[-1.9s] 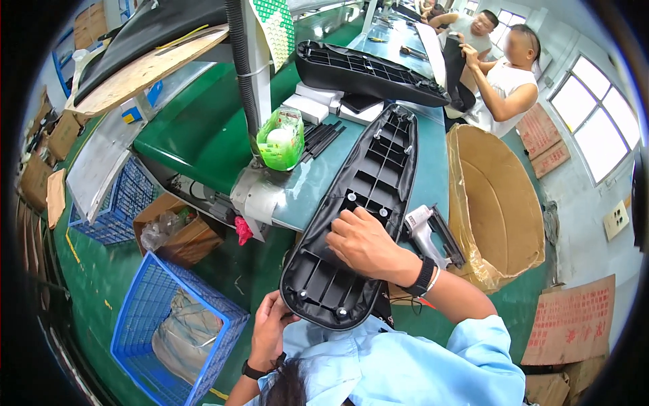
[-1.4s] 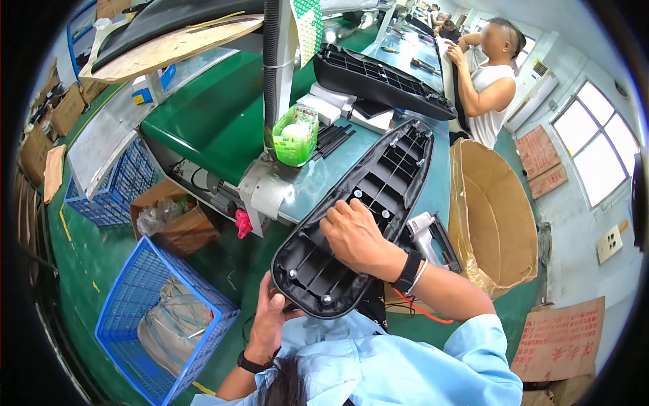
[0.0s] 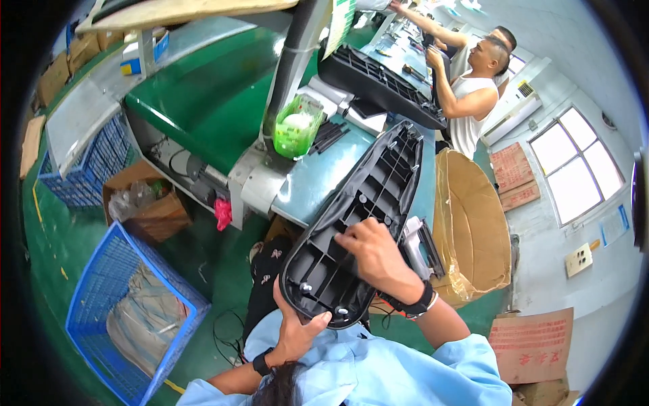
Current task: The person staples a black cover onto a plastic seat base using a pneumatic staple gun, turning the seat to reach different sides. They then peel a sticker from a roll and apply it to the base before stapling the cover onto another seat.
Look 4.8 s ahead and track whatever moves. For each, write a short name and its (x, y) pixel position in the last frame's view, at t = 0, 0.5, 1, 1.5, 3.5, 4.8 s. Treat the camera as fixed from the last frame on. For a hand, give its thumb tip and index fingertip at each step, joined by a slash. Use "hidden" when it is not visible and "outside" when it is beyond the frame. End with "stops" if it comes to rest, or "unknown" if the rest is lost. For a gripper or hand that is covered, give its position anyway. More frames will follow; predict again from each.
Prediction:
black seat with ribbed plastic base: (357, 218) (349, 199) (173, 210) (162, 143) (310, 71) (310, 71)
black seat with ribbed plastic base: (381, 85) (381, 85) (381, 85) (381, 85) (382, 174) (345, 225)
gray pneumatic staple gun: (419, 247) (419, 247) (419, 247) (419, 247) (419, 247) (479, 271)
left hand: (325, 315)/(281, 275) (250, 301)/(255, 276) (178, 239)/(156, 234) (136, 251)/(121, 234) (337, 190)/(327, 157) (251, 257)/(268, 190)
right hand: (358, 250)/(342, 236) (432, 241)/(439, 225) (384, 243)/(387, 228) (391, 261)/(378, 241) (376, 237)/(380, 222) (457, 289)/(459, 279)

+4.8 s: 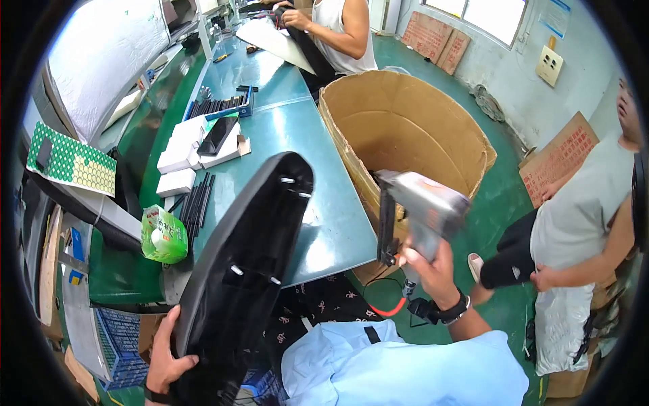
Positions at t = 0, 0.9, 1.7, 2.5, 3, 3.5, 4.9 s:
black seat with ribbed plastic base: (241, 284) (265, 280) (260, 285) (260, 279) (259, 294) (255, 299) (303, 226)
gray pneumatic staple gun: (418, 215) (389, 261) (380, 268) (359, 270) (338, 300) (319, 336) (332, 304)
left hand: (196, 363)/(174, 308) (199, 335)/(211, 278) (212, 331)/(215, 273) (238, 298)/(240, 241) (247, 296)/(244, 244) (247, 301)/(241, 245) (296, 201)/(278, 158)
right hand: (404, 254)/(405, 234) (387, 288)/(390, 279) (378, 300)/(379, 287) (359, 299)/(363, 286) (343, 333)/(349, 319) (327, 369)/(343, 350) (337, 340)/(349, 325)

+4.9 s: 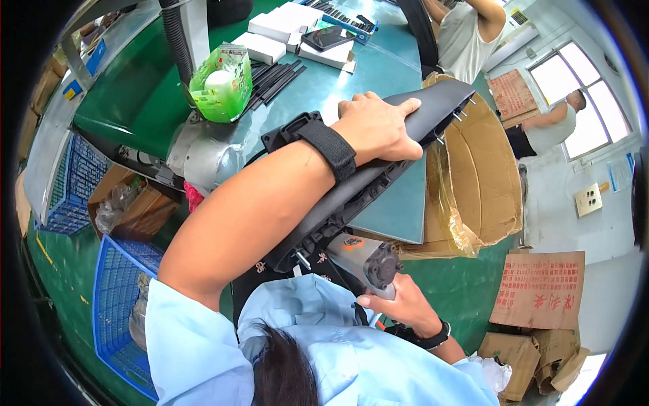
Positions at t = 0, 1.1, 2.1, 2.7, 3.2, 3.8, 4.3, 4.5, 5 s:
black seat with ribbed plastic base: (370, 173) (403, 102) (305, 63) (238, 151) (214, 173) (209, 176) (220, 174) (224, 194) (279, 187)
gray pneumatic staple gun: (364, 263) (392, 252) (397, 261) (382, 248) (380, 241) (368, 247) (382, 231) (377, 226) (393, 235)
left hand: (409, 149)/(409, 101) (381, 91)/(376, 21) (302, 134)/(259, 84) (287, 207)/(275, 213) (253, 217)/(248, 214) (260, 222)/(260, 213) (94, 355)/(69, 274) unknown
right hand: (358, 303)/(365, 291) (381, 280)/(386, 270) (386, 289)/(383, 284) (374, 274)/(366, 264) (376, 273)/(365, 265) (361, 284)/(357, 284) (375, 263)/(372, 267) (370, 255)/(371, 260) (381, 267)/(380, 250)

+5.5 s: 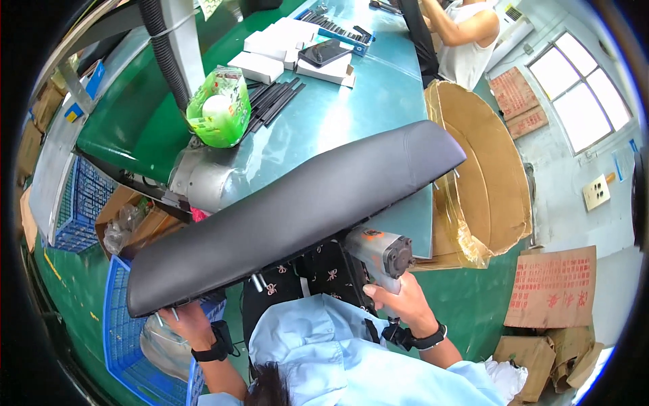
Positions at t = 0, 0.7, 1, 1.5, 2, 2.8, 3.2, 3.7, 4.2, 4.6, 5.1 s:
black seat with ribbed plastic base: (294, 215) (307, 205) (314, 203) (335, 201) (331, 209) (354, 207) (342, 193) (352, 160) (398, 129) (399, 132) (366, 124)
gray pneumatic staple gun: (377, 258) (360, 269) (387, 268) (369, 271) (358, 287) (351, 304) (380, 298) (411, 299) (394, 278) (390, 271) (381, 274)
left hand: (155, 302)/(152, 281) (190, 301)/(180, 288) (193, 300)/(182, 253) (248, 293)/(220, 261) (259, 297)/(229, 267) (329, 282)/(313, 196) (327, 203)/(318, 136) (308, 159)/(309, 93) (365, 142)/(368, 76) (368, 148)/(373, 81) (329, 168)/(287, 96)
right hand: (366, 289)/(369, 279) (356, 306)/(355, 285) (376, 303)/(380, 297) (363, 306)/(370, 298) (358, 327)/(362, 313) (354, 342)/(355, 322) (376, 334)/(379, 319) (388, 335)/(389, 317) (389, 307)/(395, 281) (381, 303)/(390, 296) (380, 303)/(367, 294)

